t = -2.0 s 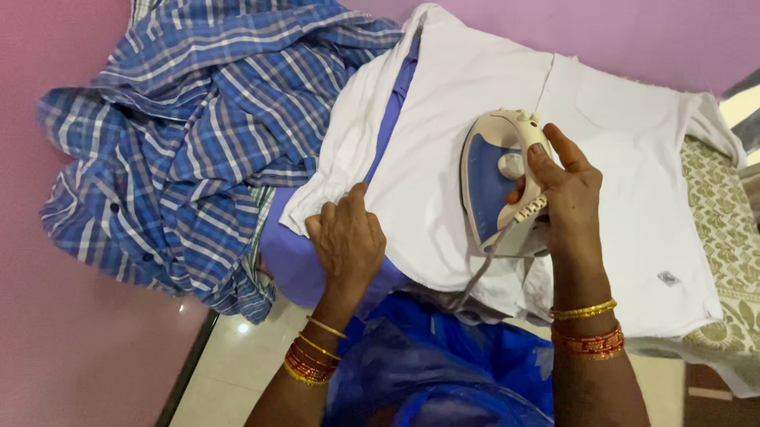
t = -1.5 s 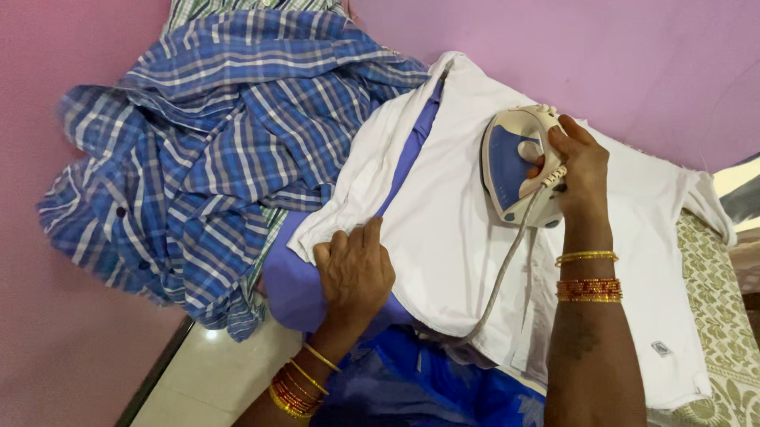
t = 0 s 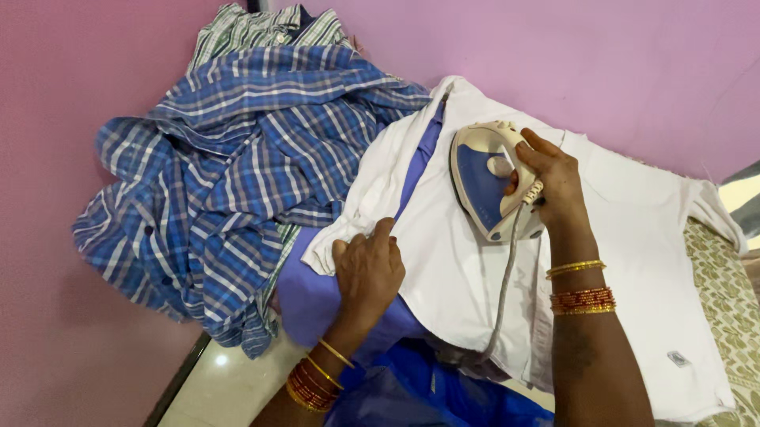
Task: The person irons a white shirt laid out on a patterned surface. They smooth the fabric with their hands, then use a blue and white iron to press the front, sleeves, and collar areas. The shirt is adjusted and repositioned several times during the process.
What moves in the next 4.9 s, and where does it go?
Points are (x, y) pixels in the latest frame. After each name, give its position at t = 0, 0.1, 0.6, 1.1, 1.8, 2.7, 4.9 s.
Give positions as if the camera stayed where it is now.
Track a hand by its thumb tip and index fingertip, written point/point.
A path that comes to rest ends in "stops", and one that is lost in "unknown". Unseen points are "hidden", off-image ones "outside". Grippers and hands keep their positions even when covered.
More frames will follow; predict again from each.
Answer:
blue and white iron: (495, 178) (491, 168) (484, 181) (477, 270) (509, 356) outside hidden
left hand: (392, 241)/(390, 222) (391, 240)/(390, 220) (388, 242)/(388, 217) (389, 253)/(393, 225) (384, 262)/(389, 229) (386, 259)/(392, 232) (352, 247)/(344, 226)
right hand: (521, 147)/(520, 131) (517, 136)/(518, 122) (506, 136)/(509, 125) (471, 208)/(474, 181) (461, 290)/(470, 247) (498, 409)/(507, 345) (700, 352)/(721, 331)

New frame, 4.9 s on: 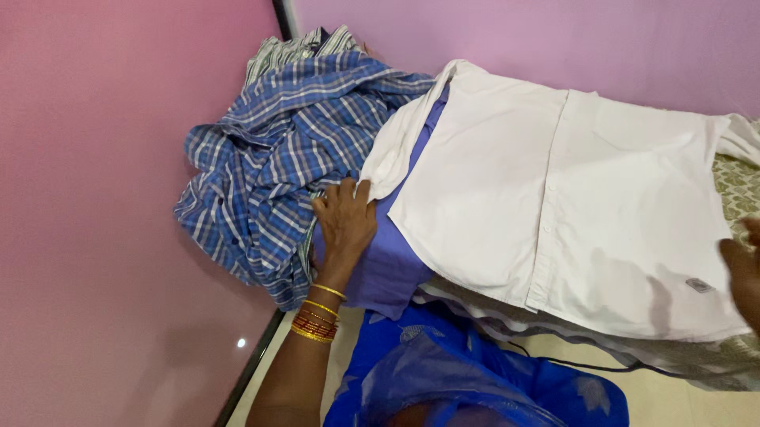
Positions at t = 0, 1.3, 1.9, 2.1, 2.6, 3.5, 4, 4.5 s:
white long-sleeved shirt: (546, 199) (563, 194) (558, 189) (553, 190) (543, 190) (545, 171) (555, 184) (562, 187)
left hand: (373, 200)/(365, 183) (392, 211)/(382, 197) (337, 178)/(342, 171) (359, 220)/(358, 214) (361, 224)/(356, 220) (347, 211)/(348, 200) (402, 246)/(396, 240) (407, 263)/(397, 262)
right hand: (698, 249)/(718, 228) (496, 172)/(492, 172) (489, 176)/(485, 175) (490, 169)/(485, 174) (471, 98)/(475, 93) (477, 58)/(474, 53) (496, 72)/(481, 67) (508, 89)/(494, 83)

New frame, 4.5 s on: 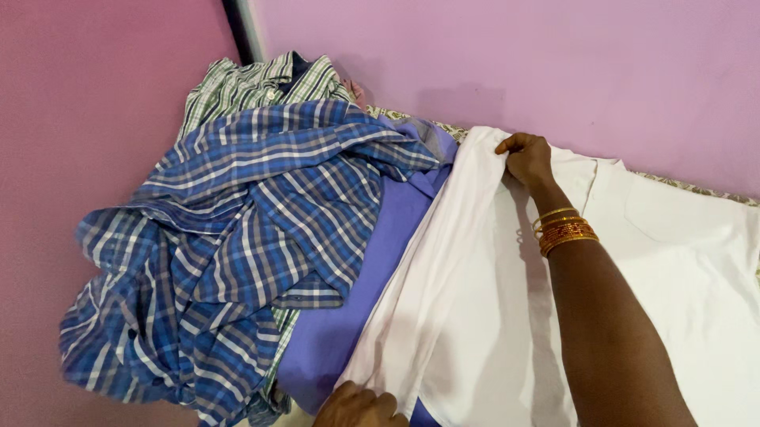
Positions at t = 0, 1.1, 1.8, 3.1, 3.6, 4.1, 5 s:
blue and white iron: hidden hidden hidden hidden hidden outside (492, 258)
white long-sleeved shirt: (588, 302) (572, 300) (579, 314) (588, 345) stops
left hand: (404, 424)/(390, 423) (421, 419)/(404, 370) (446, 421)/(437, 416) (421, 356)/(430, 343) (398, 359)/(365, 314) (398, 361)/(350, 310) (415, 361)/(368, 308)
right hand: (515, 162)/(500, 153) (457, 174)/(472, 144) (456, 186)/(473, 152) unknown

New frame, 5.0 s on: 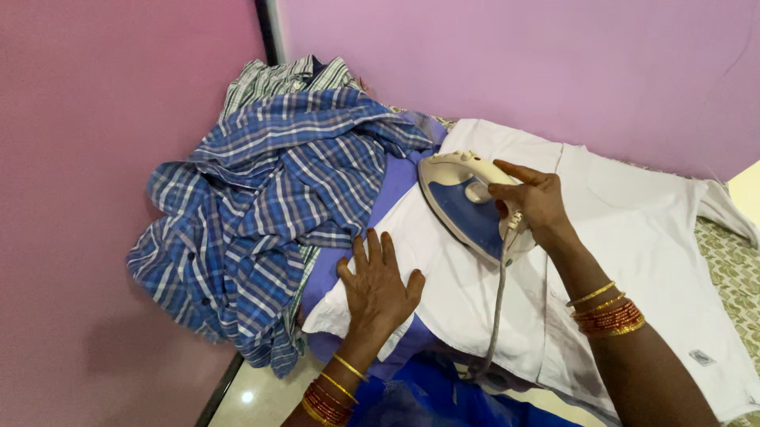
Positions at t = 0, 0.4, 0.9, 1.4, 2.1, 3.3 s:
blue and white iron: (477, 205) (494, 181) (502, 190) (506, 233) (499, 255) (511, 234)
right hand: (494, 191)/(494, 167) (512, 165)/(517, 145) (516, 163)/(518, 152) (529, 206)/(524, 191) (518, 246)/(515, 220) (530, 210)/(529, 194)

